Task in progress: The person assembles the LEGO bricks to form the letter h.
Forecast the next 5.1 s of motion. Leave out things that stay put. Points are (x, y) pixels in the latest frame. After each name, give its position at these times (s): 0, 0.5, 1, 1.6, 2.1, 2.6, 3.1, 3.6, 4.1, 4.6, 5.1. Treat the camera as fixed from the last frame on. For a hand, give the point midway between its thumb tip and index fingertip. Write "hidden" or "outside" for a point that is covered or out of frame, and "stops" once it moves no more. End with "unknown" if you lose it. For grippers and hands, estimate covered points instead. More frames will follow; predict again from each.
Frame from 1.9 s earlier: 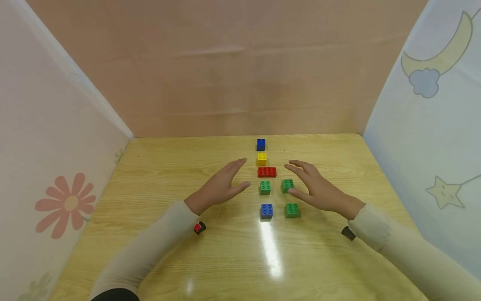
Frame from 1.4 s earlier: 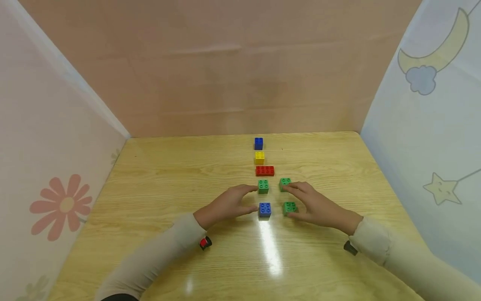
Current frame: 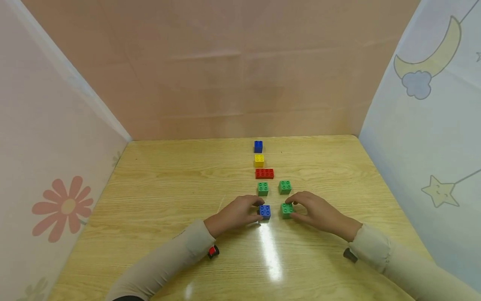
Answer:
green square LEGO brick: (287, 211) (279, 207) (275, 205) (268, 206) stops
right hand: (293, 212) (285, 210) (281, 209) (273, 210) (272, 212) stops

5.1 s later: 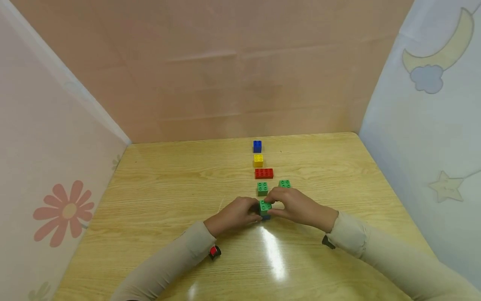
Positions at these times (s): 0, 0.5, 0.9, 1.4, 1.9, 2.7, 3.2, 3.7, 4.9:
blue square LEGO brick: (265, 217) (266, 218) (266, 217) (266, 217) (266, 217) (238, 214) (222, 207) (222, 207) hidden
green square LEGO brick: (265, 207) (266, 207) (266, 207) (265, 207) (265, 207) (236, 204) (219, 198) stops
left hand: (266, 218) (266, 218) (266, 217) (266, 218) (264, 218) (237, 215) (221, 207) (220, 199) (261, 193)
right hand: (270, 212) (270, 213) (270, 213) (269, 212) (270, 208) (285, 192) (289, 189) (291, 188) (293, 188)

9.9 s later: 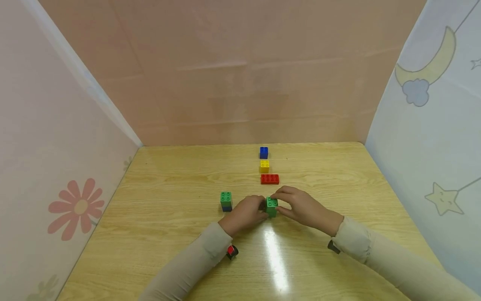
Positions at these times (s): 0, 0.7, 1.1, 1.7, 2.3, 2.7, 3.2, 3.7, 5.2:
left hand: (272, 214) (272, 214) (272, 214) (272, 215) (271, 216) (272, 216) (272, 215) (272, 210) (228, 189)
right hand: (278, 207) (278, 207) (278, 208) (278, 208) (277, 208) (277, 209) (277, 209) (277, 207) (281, 177)

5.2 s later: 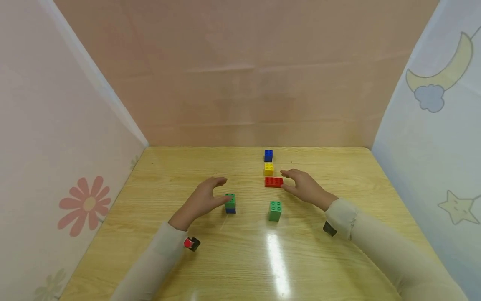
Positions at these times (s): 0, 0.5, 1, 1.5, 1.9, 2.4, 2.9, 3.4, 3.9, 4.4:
blue square LEGO brick: (231, 211) (231, 211) (231, 211) (231, 210) (231, 211) (232, 212) (236, 213) (238, 214) (242, 214) (247, 216)
green square LEGO brick: (231, 201) (231, 201) (230, 201) (230, 201) (230, 201) (231, 202) (235, 203) (237, 203) (242, 204) (246, 206)
left hand: (232, 191) (229, 200) (230, 204) (230, 204) (231, 205) (232, 206) (237, 207) (239, 208) (243, 209) (248, 212)
right hand: (286, 180) (285, 182) (284, 182) (284, 182) (284, 183) (284, 184) (285, 184) (289, 179) (287, 183) (281, 192)

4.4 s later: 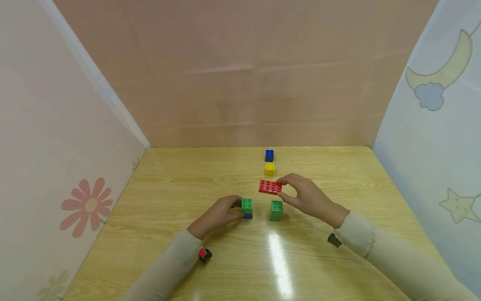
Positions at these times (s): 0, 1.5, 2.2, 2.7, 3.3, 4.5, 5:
blue square LEGO brick: (248, 216) (259, 216) (260, 217) (261, 217) hidden (261, 217) (261, 217)
green square LEGO brick: (247, 206) (257, 209) (259, 210) (260, 211) hidden (261, 211) (261, 212)
red rectangular LEGO brick: (271, 187) (267, 200) stops
left hand: (249, 212) (260, 212) stops
right hand: (281, 191) (278, 204) stops

